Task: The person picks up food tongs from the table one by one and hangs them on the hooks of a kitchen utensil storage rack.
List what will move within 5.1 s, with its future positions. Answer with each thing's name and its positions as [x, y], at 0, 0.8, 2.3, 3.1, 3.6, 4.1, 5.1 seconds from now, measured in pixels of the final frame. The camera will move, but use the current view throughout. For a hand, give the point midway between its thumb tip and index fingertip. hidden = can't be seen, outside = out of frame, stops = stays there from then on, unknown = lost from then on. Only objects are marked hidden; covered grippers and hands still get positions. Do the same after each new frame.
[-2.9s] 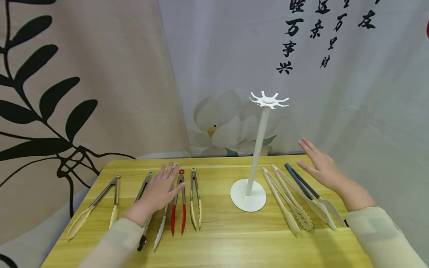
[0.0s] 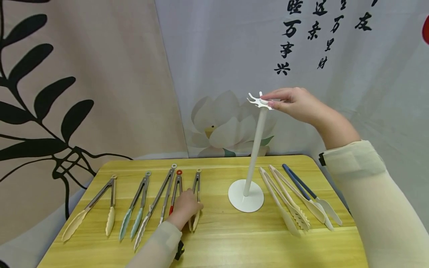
small steel tongs with cream-yellow tips: [197, 195] [199, 186] [208, 149] [219, 141] [226, 137] [235, 137] [241, 139]
left hand: [195, 202] [193, 191] [201, 165] [211, 157] [217, 156] [224, 156] [229, 158]

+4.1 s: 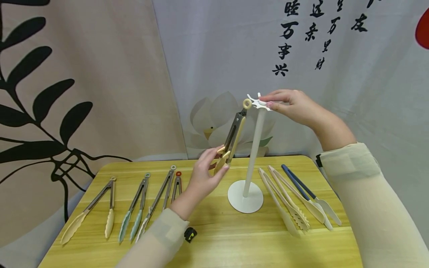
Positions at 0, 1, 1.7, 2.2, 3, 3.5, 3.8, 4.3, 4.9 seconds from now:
small steel tongs with cream-yellow tips: [234, 138] [240, 139] [241, 142] [242, 142] [246, 142] [250, 140] stops
left hand: [223, 156] [228, 158] [229, 160] [231, 160] [235, 161] [233, 163] [226, 163] [208, 171] [192, 182]

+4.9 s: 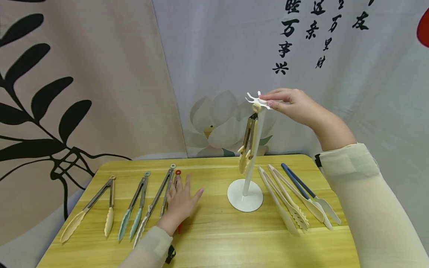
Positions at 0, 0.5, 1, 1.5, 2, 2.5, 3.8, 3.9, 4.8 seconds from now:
red and steel tongs: [177, 190] [177, 190] [177, 190] [182, 190] [186, 189] [193, 185] [201, 161] [202, 159] [206, 148]
left hand: [192, 181] [188, 185] [183, 192] [174, 195] [177, 199] [183, 196] [190, 172] [191, 171] [201, 158]

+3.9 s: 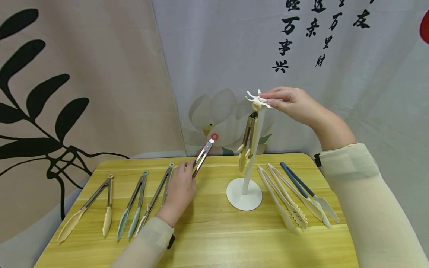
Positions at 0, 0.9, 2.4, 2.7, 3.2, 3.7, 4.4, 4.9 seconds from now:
red and steel tongs: [200, 162] [207, 148] [224, 131] [227, 130] [231, 130] [233, 133] [234, 137] [238, 139]
left hand: [190, 170] [200, 157] [216, 142] [219, 141] [222, 140] [224, 142] [229, 143] [231, 145]

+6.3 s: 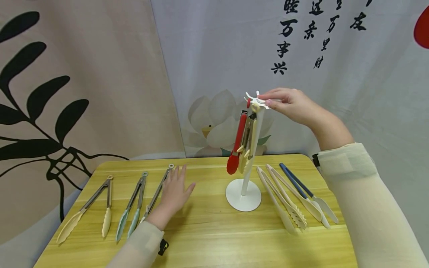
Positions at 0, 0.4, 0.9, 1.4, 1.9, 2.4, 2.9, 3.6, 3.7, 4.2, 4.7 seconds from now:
long steel tongs with white tips: [153, 200] [153, 200] [153, 200] [161, 198] [162, 197] [160, 197] [162, 198] [165, 198] [165, 198] [170, 188] [171, 182]
left hand: [186, 173] [171, 182] [161, 193] [156, 199] [156, 199] [156, 200] [156, 204] [157, 203] [157, 202] [159, 193] [158, 190]
right hand: [258, 101] [258, 102] [257, 101] [254, 99] [254, 101] [248, 102] stops

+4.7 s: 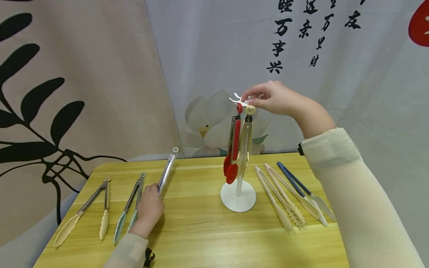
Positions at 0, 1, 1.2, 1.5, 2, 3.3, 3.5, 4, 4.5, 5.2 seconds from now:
long steel tongs with white tips: [162, 183] [171, 170] [173, 165] [178, 158] [185, 149] [202, 135] [205, 134] [210, 134] [212, 135] [215, 138]
left hand: [155, 191] [163, 180] [166, 177] [170, 172] [179, 165] [194, 153] [196, 152] [199, 151] [202, 152] [204, 153]

